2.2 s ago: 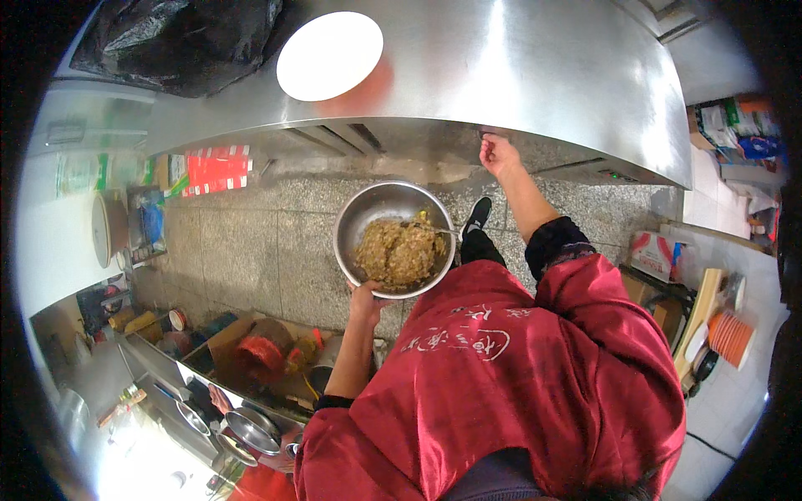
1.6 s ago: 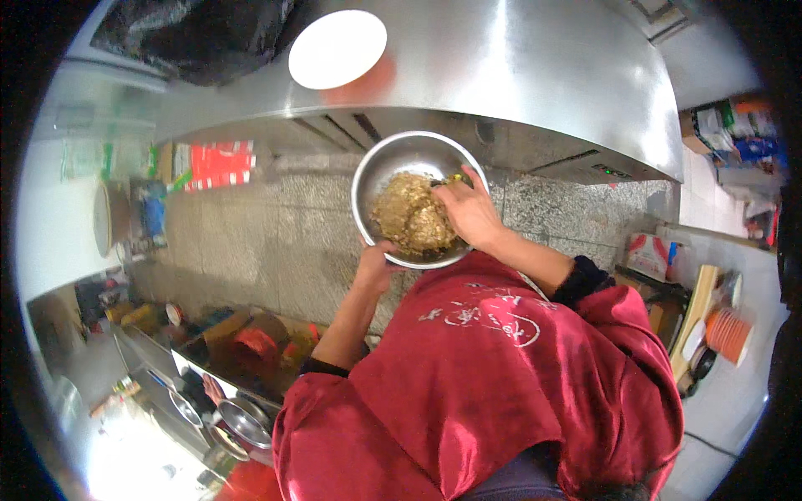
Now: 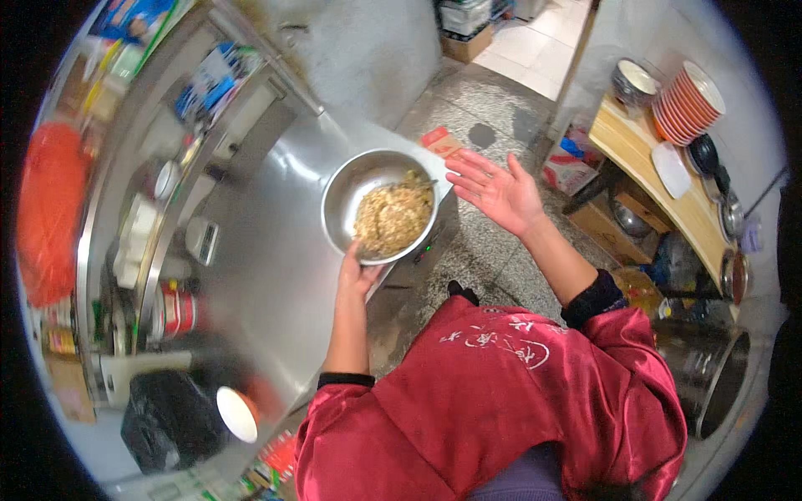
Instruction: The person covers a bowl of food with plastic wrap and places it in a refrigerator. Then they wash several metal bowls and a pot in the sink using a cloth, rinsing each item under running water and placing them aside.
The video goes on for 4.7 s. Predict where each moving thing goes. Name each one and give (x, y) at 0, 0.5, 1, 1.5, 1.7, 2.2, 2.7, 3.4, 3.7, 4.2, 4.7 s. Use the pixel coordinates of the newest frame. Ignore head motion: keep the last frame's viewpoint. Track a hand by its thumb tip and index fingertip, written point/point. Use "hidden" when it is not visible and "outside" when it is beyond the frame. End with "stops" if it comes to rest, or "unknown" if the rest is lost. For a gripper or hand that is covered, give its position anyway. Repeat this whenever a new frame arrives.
green steel bowl of minced filling: (380, 207) (369, 175) stops
crumpled translucent plastic bag: hidden (581, 118) (581, 118) (581, 118) (584, 116) (566, 109) (538, 139) (578, 133) (584, 135) (584, 135) hidden
left hand: (354, 240)/(361, 241) (400, 45)/(434, 51) (490, 43)/(494, 26) (448, 63)/(449, 59) (447, 72)/(447, 65) (454, 79)/(455, 70) (468, 90)/(467, 83) (469, 94)/(462, 94) (468, 97)/(462, 95) (458, 97)/(444, 87) (451, 249)/(423, 257)
right hand: (505, 146)/(456, 151) (411, 78)/(408, 42) (497, 19)/(472, 20) (575, 128)/(576, 134) (581, 124)/(584, 131) (544, 129)/(548, 130) (542, 132)/(538, 127) (584, 134)/(584, 130) (554, 142)/(549, 138) (541, 144)/(542, 145) (546, 153)/(545, 155)

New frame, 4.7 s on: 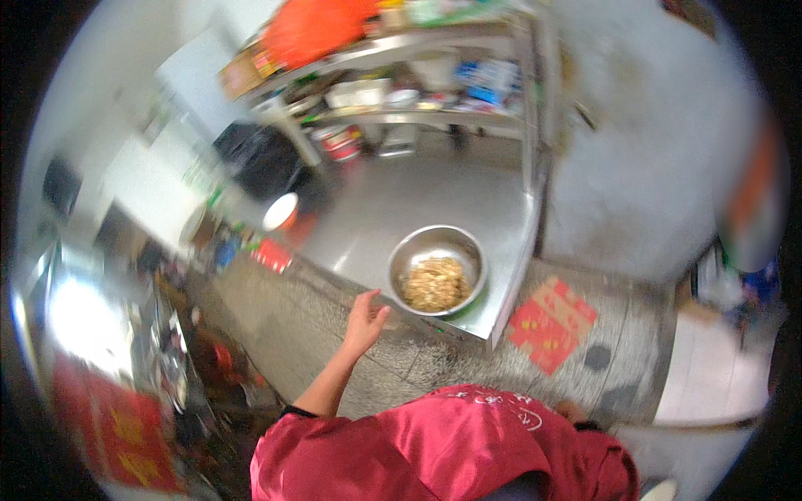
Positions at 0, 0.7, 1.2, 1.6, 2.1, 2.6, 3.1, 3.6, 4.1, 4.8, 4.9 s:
green steel bowl of minced filling: (436, 271) (436, 271) (441, 287) (370, 256) (321, 231) (312, 227) hidden hidden hidden hidden hidden
left hand: (389, 311)/(381, 293) (353, 376)/(361, 380) (339, 390)/(347, 393) (320, 367)/(328, 370) (330, 460)/(325, 460) (274, 386)/(277, 391) (239, 344)/(243, 351) (220, 326)/(223, 332) (208, 302)/(212, 307) (205, 309)/(208, 308) (204, 308)/(208, 307)
right hand: (556, 406)/(556, 405) (526, 293)/(524, 302) (502, 292)/(506, 293) (422, 258)/(423, 261) (364, 233)/(365, 238) (277, 154)/(280, 153) (198, 262)/(202, 265) (216, 248)/(218, 251) (201, 238)/(202, 240) (148, 280)/(148, 282) (145, 282)/(145, 283)

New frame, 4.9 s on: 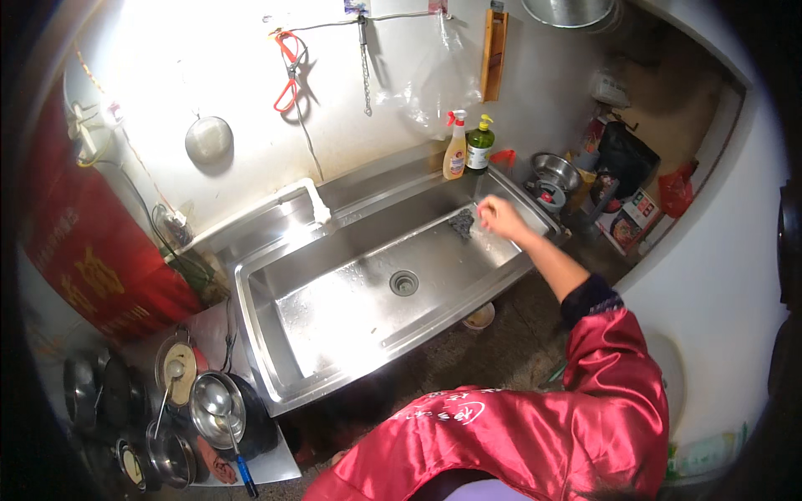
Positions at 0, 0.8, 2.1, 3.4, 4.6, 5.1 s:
large clear plastic bag: (430, 85) (427, 78) (423, 158) outside outside hidden
left hand: (345, 445)/(347, 452) (404, 401)/(408, 408) (372, 294)/(349, 289) outside unknown
right hand: (483, 211)/(479, 213) (440, 27)/(443, 23) (570, 225)/(557, 250) outside outside unknown

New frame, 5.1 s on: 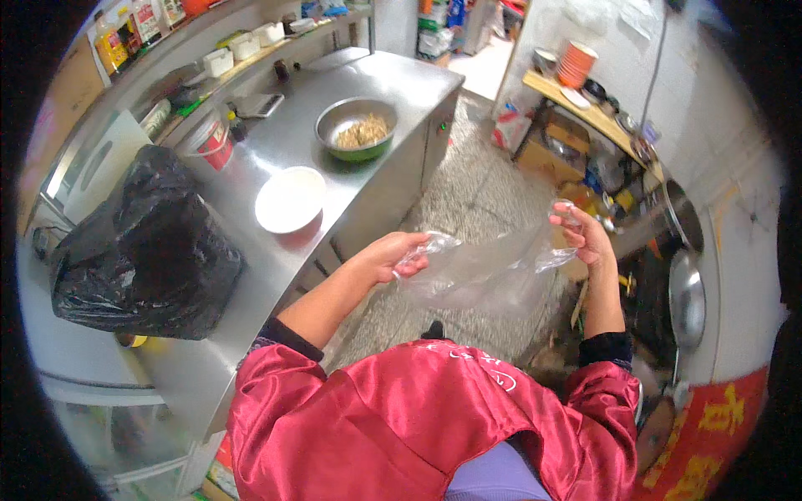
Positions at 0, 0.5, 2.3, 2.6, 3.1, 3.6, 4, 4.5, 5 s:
large clear plastic bag: (482, 269) outside (359, 141) (359, 144) (362, 157) (347, 158) (352, 143) (348, 135) (347, 139)
left hand: (425, 234)/(427, 249) (278, 44)/(282, 28) (405, 174)/(404, 182) (431, 177)/(422, 179) (437, 187)/(426, 184) (369, 155)/(352, 145) (392, 164)/(382, 162) (389, 170)/(380, 149) (389, 171)/(392, 173)
right hand: (576, 207)/(559, 206) (474, 10)/(462, 17) (400, 132)/(396, 140) (390, 139)/(390, 149) (418, 197)/(415, 205) (395, 210)/(394, 214) (392, 204)/(389, 208) (401, 172)/(404, 180) (374, 161)/(373, 169)

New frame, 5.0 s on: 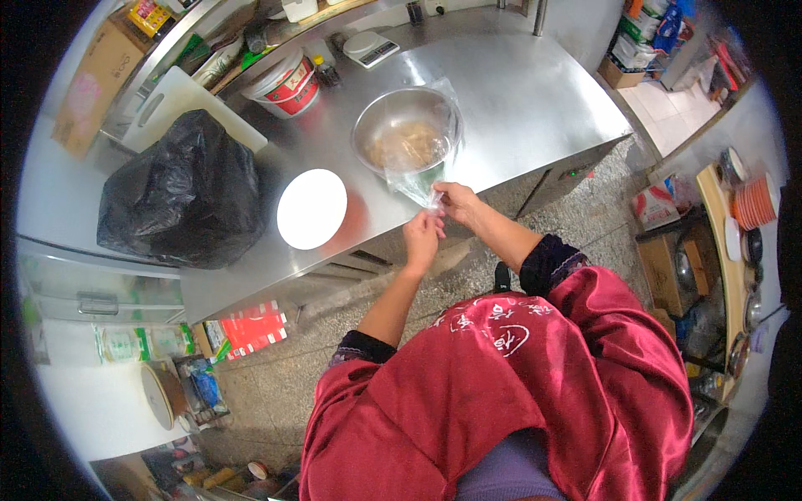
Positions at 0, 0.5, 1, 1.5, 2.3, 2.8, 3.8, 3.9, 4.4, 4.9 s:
green steel bowl of minced filling: (405, 133) (405, 133) (405, 133) (405, 133) (405, 133) (405, 133) (405, 133) (405, 133) (405, 133) (422, 154)
large clear plastic bag: (414, 144) (416, 149) (415, 159) (415, 147) (416, 150) (417, 148) (419, 152) (418, 152) (418, 154) (428, 163)
left hand: (434, 211)/(438, 213) (435, 207)/(429, 217) (414, 220)/(409, 223) (401, 206)/(393, 203) (426, 194)/(425, 188) (426, 189)/(425, 192) (438, 196)/(436, 194) (439, 195)/(437, 194) (407, 203)/(397, 200) (410, 297)/(401, 298)
right hand: (436, 181)/(432, 188) (445, 210)/(438, 203) (457, 205)/(464, 207) (462, 169)/(461, 174) (436, 193)/(431, 186) (440, 198)/(437, 193) (444, 193)/(442, 202) (444, 193)/(443, 201) (454, 186)/(451, 193) (456, 173)/(454, 179)

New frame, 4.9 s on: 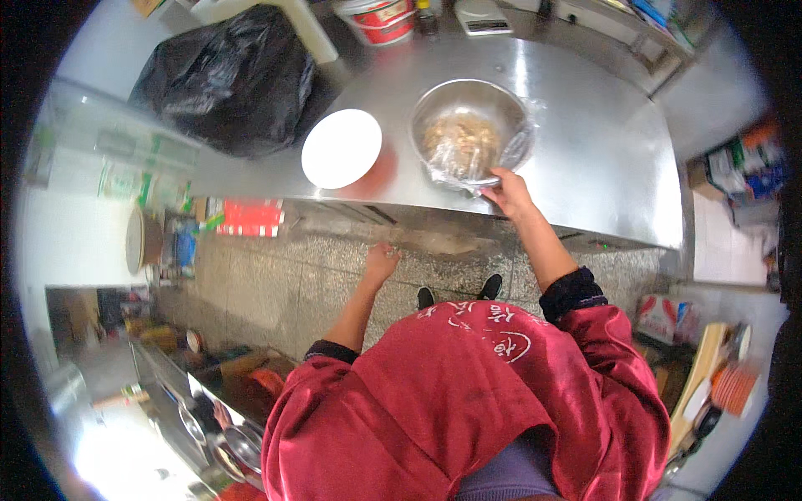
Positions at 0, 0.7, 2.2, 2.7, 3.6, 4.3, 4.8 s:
green steel bowl of minced filling: (471, 132) (469, 281) (368, 151) (398, 153) hidden hidden hidden
orange bowl with white inside: (341, 149) (341, 149) (341, 149) (341, 149) (341, 149) (376, 159) (245, 235)
large clear plastic bag: (475, 143) (506, 287) (384, 147) hidden hidden hidden hidden
stainless steel refrigerator door: (313, 210) (253, 223) (209, 296) (223, 282) (223, 243) stops
left hand: (394, 252)/(386, 249) (357, 205)/(354, 191) (239, 337)/(249, 346) (239, 340)/(248, 347) (323, 308)/(323, 308) (335, 315)/(342, 323) (327, 351)/(335, 356)
right hand: (494, 166)/(490, 170) (516, 329)/(515, 329) (393, 145)/(394, 146) (393, 166)/(387, 172) (410, 232)/(413, 236) (418, 169)/(416, 170) (270, 224)/(275, 226)

